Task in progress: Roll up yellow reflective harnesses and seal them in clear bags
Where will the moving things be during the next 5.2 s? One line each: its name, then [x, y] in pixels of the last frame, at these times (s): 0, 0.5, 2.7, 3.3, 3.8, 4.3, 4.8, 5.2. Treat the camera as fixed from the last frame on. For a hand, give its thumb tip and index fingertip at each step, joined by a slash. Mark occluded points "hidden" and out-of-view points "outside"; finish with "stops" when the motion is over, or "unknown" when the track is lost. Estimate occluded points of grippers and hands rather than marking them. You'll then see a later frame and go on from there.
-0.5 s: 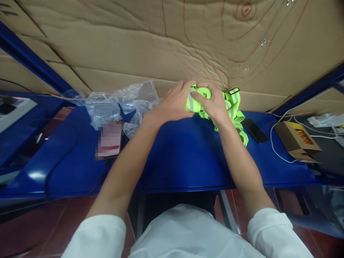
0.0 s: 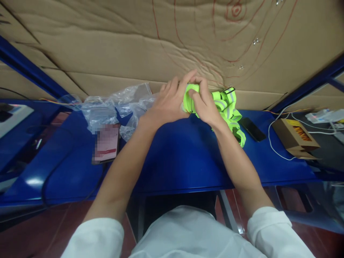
rolled yellow reflective harness: [192, 98] [180, 83] [179, 119] [178, 118] [179, 120] stops
clear zip bag: [182, 108] [175, 94] [178, 116] [178, 113] [180, 116] stops
right hand: [190, 92]/[188, 81] [189, 83]/[187, 85] [184, 104]/[184, 103] [192, 107]/[190, 105] [193, 116]/[194, 116] [197, 111]/[194, 110] [201, 108]/[201, 109] [197, 108]/[200, 109]

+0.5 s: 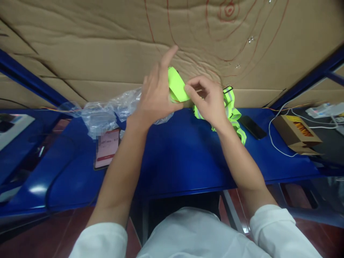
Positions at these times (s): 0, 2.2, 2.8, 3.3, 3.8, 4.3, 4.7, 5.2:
rolled yellow reflective harness: [176, 85] [178, 121] [176, 120] [178, 122] [179, 124] stops
clear zip bag: [172, 97] [177, 118] [176, 115] [178, 118] [178, 119] stops
right hand: [186, 85]/[184, 86] [182, 106]/[181, 105] [189, 108]/[187, 106] [192, 117]/[192, 117] [195, 112]/[192, 111] [199, 109]/[199, 109] [195, 109]/[198, 110] [195, 113]/[196, 112]

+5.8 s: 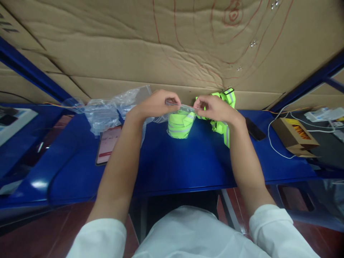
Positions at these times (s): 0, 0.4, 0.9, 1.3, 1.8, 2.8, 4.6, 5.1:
rolled yellow reflective harness: [181, 124] [181, 125] [182, 127] [183, 126] [184, 126] [184, 124] hidden [166, 113]
clear zip bag: [181, 121] [182, 122] [182, 124] [183, 124] [184, 123] [184, 120] hidden [166, 111]
loose yellow reflective harness: [223, 124] [223, 124] [223, 124] [223, 124] [223, 124] [223, 124] [233, 110] [260, 47]
left hand: [180, 108]/[179, 108] [181, 110]/[181, 109] [184, 111]/[185, 111] [180, 110]/[179, 111] [184, 109]/[182, 111] [178, 104]/[182, 99] [200, 117]/[199, 111] [217, 133]/[222, 95]
right hand: [197, 113]/[196, 112] [196, 113]/[194, 113] [192, 114]/[190, 113] [188, 112]/[190, 112] [186, 110]/[188, 111] [195, 112]/[196, 112] [271, 85]/[259, 76] unknown

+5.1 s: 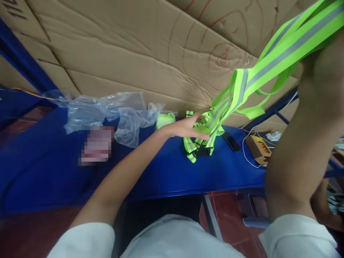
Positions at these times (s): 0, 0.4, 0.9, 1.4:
loose yellow reflective harness: [239, 90] [239, 95] [195, 145] [209, 143]
left hand: [209, 141]/[213, 113] [213, 146]/[208, 142] [204, 135]/[205, 126] [206, 143]/[209, 136]

